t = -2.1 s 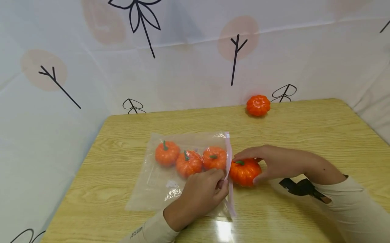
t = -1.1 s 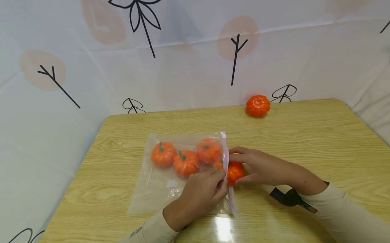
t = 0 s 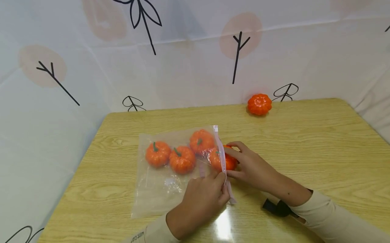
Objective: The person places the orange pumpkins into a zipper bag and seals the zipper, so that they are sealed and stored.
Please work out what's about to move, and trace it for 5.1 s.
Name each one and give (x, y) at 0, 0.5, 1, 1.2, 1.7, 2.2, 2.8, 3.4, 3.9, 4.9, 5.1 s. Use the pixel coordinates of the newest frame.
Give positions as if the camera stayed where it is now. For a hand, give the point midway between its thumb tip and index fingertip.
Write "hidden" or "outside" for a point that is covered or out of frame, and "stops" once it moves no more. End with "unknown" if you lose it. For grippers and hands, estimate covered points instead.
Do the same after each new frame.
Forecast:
clear zipper bag with pink zipper: (182, 172) (181, 172) (184, 165) (186, 160) stops
small orange pumpkin: (223, 159) (220, 164) (219, 161) (220, 159) (213, 160) (209, 162) stops
small orange pumpkin: (202, 142) (202, 142) (206, 141) (209, 138) stops
small orange pumpkin: (182, 160) (182, 160) (185, 155) (186, 149) (183, 150) stops
small orange pumpkin: (158, 154) (158, 154) (164, 146) (168, 138) stops
right hand: (228, 163) (228, 170) (229, 165) (230, 163) (229, 161) (228, 162) (239, 150) (256, 117) (256, 106) (267, 108) (264, 111)

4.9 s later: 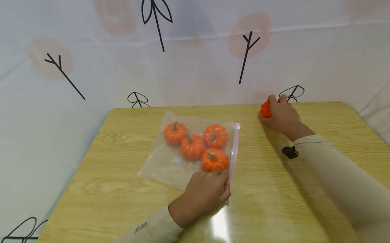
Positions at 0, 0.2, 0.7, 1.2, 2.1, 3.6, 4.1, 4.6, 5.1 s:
small orange pumpkin: (270, 109) (268, 113) (262, 131) (254, 144) (239, 160) (222, 152) (221, 151) (218, 151) (216, 153)
small orange pumpkin: (215, 136) (215, 136) (215, 136) (215, 136) (215, 136) (205, 135) (203, 134) (202, 134) (199, 135)
left hand: (230, 186) (229, 185) (230, 185) (231, 182) (233, 180) (239, 185) stops
right hand: (273, 109) (270, 112) (265, 131) (257, 142) (242, 155) (230, 150) (232, 147) (233, 151) (234, 152)

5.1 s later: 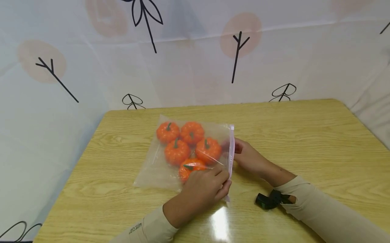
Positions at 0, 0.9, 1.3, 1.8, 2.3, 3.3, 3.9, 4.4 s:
left hand: (232, 183) (231, 183) (231, 183) (231, 183) (232, 185) (230, 153) (228, 129) (226, 134)
right hand: (227, 151) (226, 152) (226, 153) (233, 146) (241, 132) (234, 131) (229, 134) (224, 139)

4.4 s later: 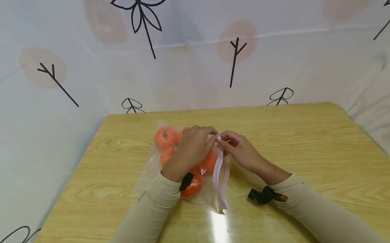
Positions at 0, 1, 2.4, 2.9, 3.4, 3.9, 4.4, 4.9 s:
small orange pumpkin: (207, 161) (205, 162) (203, 161) (199, 156) (195, 153) (192, 153) (194, 155) (197, 157)
small orange pumpkin: (167, 157) (167, 157) hidden hidden (172, 162) (171, 162) (172, 163) (177, 162)
small orange pumpkin: (165, 138) (166, 136) (166, 136) (160, 136) (152, 139) (151, 142) (152, 142) (155, 142)
left hand: (224, 137) (219, 134) (215, 128) (204, 120) (193, 114) (192, 113) (194, 114) (202, 118)
right hand: (222, 142) (223, 147) (222, 149) (220, 152) (219, 160) (228, 179) (235, 197) (233, 192)

